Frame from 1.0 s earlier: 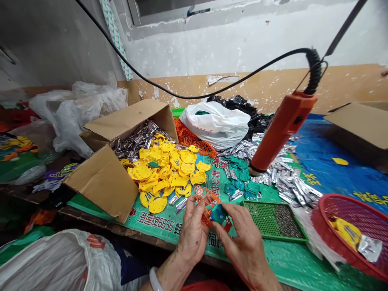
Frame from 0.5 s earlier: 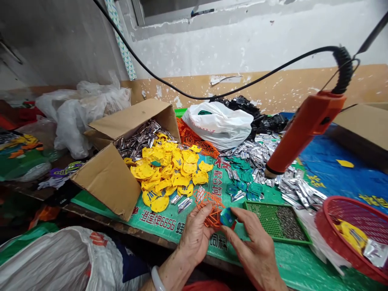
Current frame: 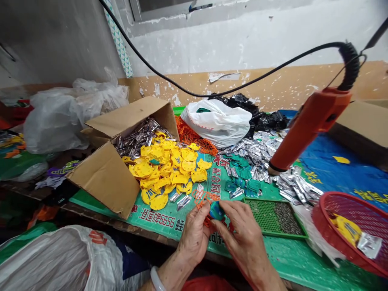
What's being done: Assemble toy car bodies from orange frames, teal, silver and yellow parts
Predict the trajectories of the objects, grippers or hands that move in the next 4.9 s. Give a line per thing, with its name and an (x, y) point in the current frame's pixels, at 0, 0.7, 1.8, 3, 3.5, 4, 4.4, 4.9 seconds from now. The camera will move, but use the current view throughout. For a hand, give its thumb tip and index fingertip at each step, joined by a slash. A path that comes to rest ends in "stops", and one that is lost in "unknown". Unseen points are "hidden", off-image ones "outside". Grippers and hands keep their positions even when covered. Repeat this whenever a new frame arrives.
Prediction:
orange toy car frame: (213, 210) (215, 211) (214, 214) (214, 214) (216, 216) (218, 222) (226, 234) (230, 239)
teal plastic car part: (217, 211) (219, 212) (218, 216) (219, 215) (219, 218) (221, 224) (226, 227) (232, 235)
orange electric screwdriver: (307, 131) (307, 131) (307, 131) (307, 131) (307, 131) (307, 131) (307, 131) (290, 132)
left hand: (210, 204)/(213, 204) (211, 206)/(214, 205) (212, 206)/(216, 204) (217, 214)/(218, 204) (223, 219)/(222, 210) (227, 225)/(223, 212) (230, 228)/(228, 218) (236, 239)/(236, 227)
right hand: (216, 219)/(217, 205) (217, 217)/(218, 202) (217, 221)/(218, 205) (217, 221)/(217, 206) (219, 228)/(223, 213) (220, 233)/(220, 222) (283, 190)/(295, 175) (260, 145)/(266, 131)

